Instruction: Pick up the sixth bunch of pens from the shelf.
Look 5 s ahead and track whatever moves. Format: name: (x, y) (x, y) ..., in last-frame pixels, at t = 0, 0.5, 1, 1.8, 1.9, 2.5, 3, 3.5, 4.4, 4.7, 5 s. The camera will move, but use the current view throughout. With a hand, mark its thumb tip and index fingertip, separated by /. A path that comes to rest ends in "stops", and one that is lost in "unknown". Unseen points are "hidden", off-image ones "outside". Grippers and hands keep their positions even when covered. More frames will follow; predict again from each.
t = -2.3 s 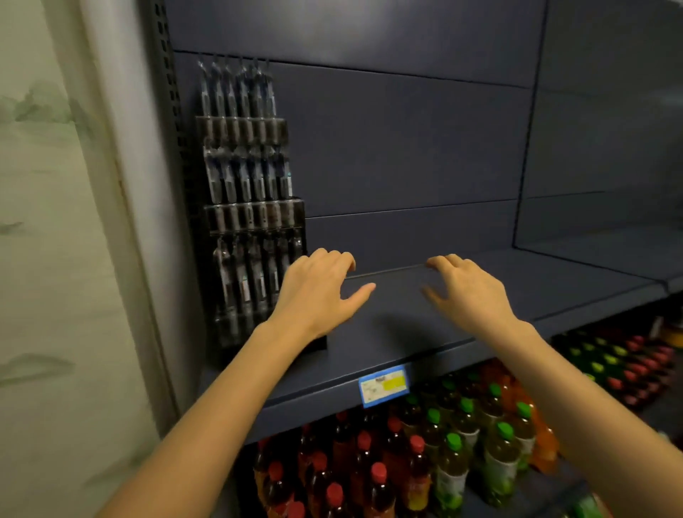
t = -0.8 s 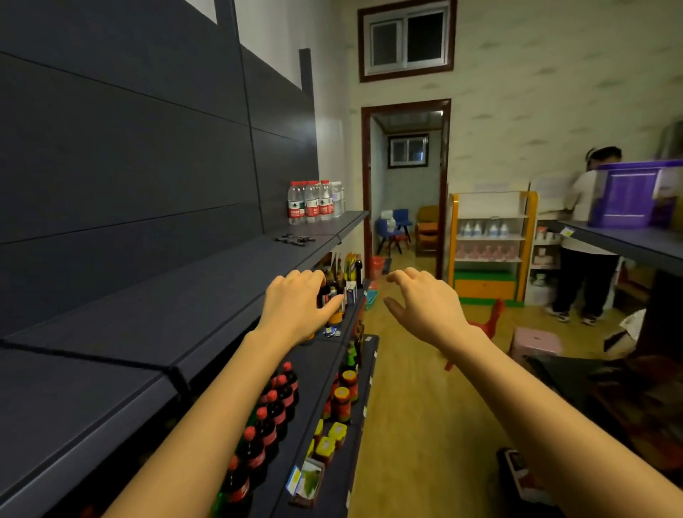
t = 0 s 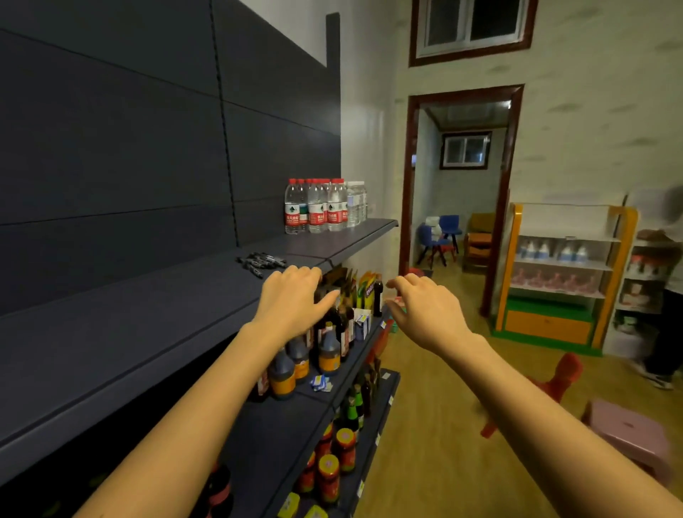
bunch of black gel pens: (254, 265) (254, 265) (254, 265) (252, 260) (253, 259) (252, 257) (250, 216) (250, 227) (236, 237) (179, 273) outside
left hand: (338, 284)/(316, 278) (310, 247)/(292, 248) (276, 250)/(258, 254) (262, 255)/(241, 264) (261, 258)/(248, 266) (253, 261)/(253, 258) (253, 228)/(257, 222) (256, 230)/(255, 226) (244, 236)/(238, 239) (188, 275)/(188, 278) outside
right hand: (383, 295)/(387, 279) (342, 252)/(342, 242) (306, 244)/(300, 235) (274, 237)/(265, 232) (272, 236)/(264, 232) (274, 234)/(266, 232) (280, 234)/(272, 232) (281, 232)/(272, 230) (270, 243)/(257, 240) (226, 273)/(201, 266) (111, 401)/(39, 404)

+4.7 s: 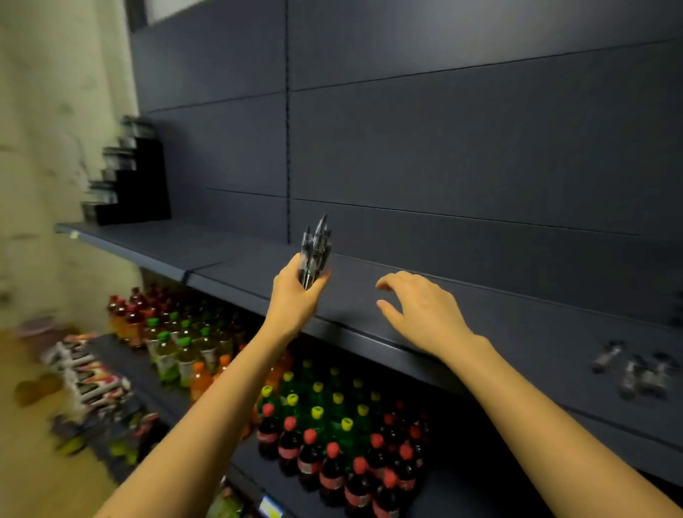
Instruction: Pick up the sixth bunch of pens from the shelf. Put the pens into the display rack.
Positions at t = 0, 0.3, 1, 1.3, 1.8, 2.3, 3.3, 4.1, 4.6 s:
bunch of black gel pens: (313, 260) (109, 268) outside outside outside outside (23, 189) (67, 177) (74, 180)
left hand: (328, 268)/(323, 269) (135, 275)/(129, 282) outside outside outside outside (33, 187)/(33, 187) (73, 175)/(73, 175) (75, 178)/(78, 178)
right hand: (376, 292)/(373, 273) (194, 285)/(194, 268) (42, 259)/(43, 245) (25, 246)/(24, 235) outside outside (53, 195)/(61, 192) (81, 175)/(86, 175) (62, 170)/(73, 172)

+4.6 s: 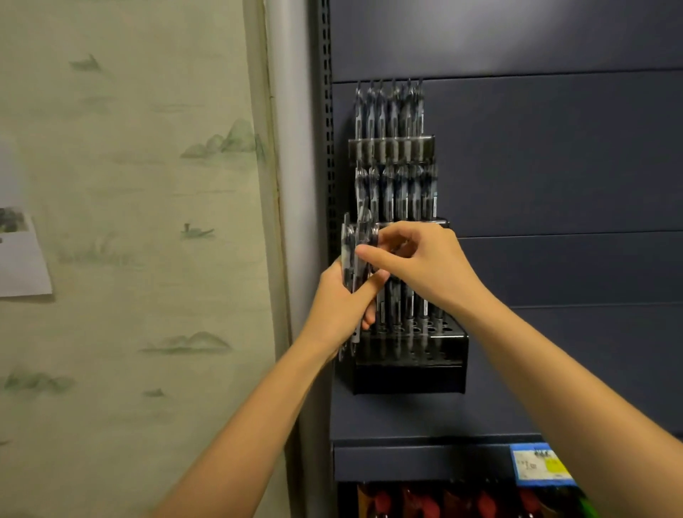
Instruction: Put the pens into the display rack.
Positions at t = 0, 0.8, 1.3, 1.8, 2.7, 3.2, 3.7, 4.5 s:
bunch of black gel pens: (354, 272) (342, 277) (328, 276) (327, 280) (350, 284) (367, 284) (345, 280) (342, 280)
black gel pen: hidden (397, 238) (422, 249) (411, 289) hidden hidden hidden hidden
black gel pen: hidden hidden hidden hidden hidden hidden (434, 239) (430, 292)
left hand: (383, 264)/(378, 262) (369, 263)/(369, 277) (355, 261)/(353, 275) (355, 265)/(354, 277) (382, 269)/(378, 280) (396, 275)/(390, 274) (373, 270)/(368, 276) (368, 269)/(366, 273)
right hand: (356, 245)/(368, 244) (413, 194)/(406, 204) (421, 228)/(425, 215) (405, 264)/(408, 251) (400, 252)/(399, 256) (372, 252)/(386, 256) (434, 211)/(443, 192) (421, 282)/(427, 255)

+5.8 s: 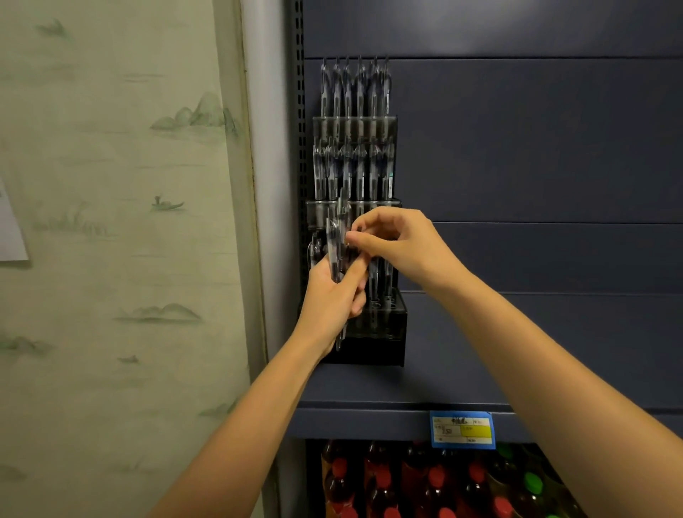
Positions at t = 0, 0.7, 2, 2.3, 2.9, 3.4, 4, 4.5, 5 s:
bunch of black gel pens: (338, 262) (310, 255) (284, 264) (272, 260) (256, 269) (244, 272) (245, 268) (265, 269) hidden
black gel pen: hidden (389, 221) (388, 277) hidden hidden hidden hidden hidden hidden
black gel pen: hidden hidden hidden hidden (292, 222) (319, 235) (316, 277) hidden hidden
left hand: (365, 250)/(372, 253) (324, 238)/(341, 253) (300, 250)/(316, 272) (288, 250)/(301, 272) (276, 256)/(288, 282) (266, 257)/(278, 278) (266, 253)/(282, 275) (285, 254)/(296, 276) (306, 276)/(289, 276)
right hand: (344, 235)/(348, 235) (408, 158)/(404, 160) (378, 226)/(385, 217) (306, 225)/(301, 224) (290, 199)/(296, 195) (315, 225)/(323, 220) (308, 268)/(320, 253) (280, 232)/(281, 230) (307, 206)/(310, 210)

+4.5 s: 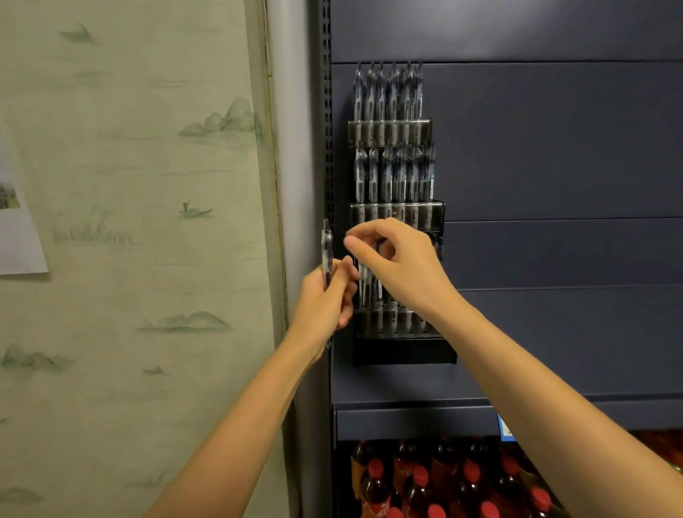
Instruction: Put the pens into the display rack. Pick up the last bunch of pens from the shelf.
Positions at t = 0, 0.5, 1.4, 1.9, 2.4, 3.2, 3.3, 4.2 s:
black gel pen: hidden (368, 236) (384, 276) hidden hidden hidden hidden hidden
left hand: (346, 257)/(358, 279) (365, 278)/(348, 279) (348, 286)/(341, 287) (468, 297)/(460, 288) outside outside outside outside
right hand: (347, 236)/(344, 234) (371, 209)/(369, 213) (374, 269)/(387, 250) (515, 289)/(514, 262) outside unknown

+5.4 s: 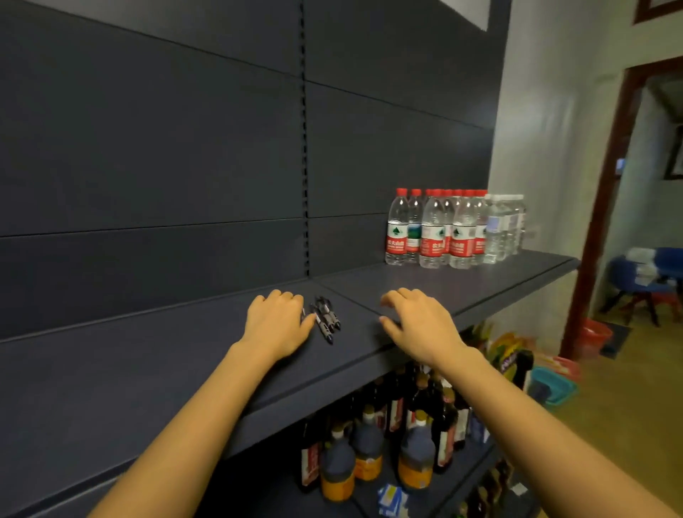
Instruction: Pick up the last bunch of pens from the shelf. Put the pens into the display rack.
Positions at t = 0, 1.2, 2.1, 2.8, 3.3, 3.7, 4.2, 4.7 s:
small bunch of black gel pens: (324, 317) (313, 301) hidden hidden hidden hidden hidden hidden
right hand: (377, 310)/(379, 295) (341, 286)/(333, 279) (86, 444)/(41, 424) unknown

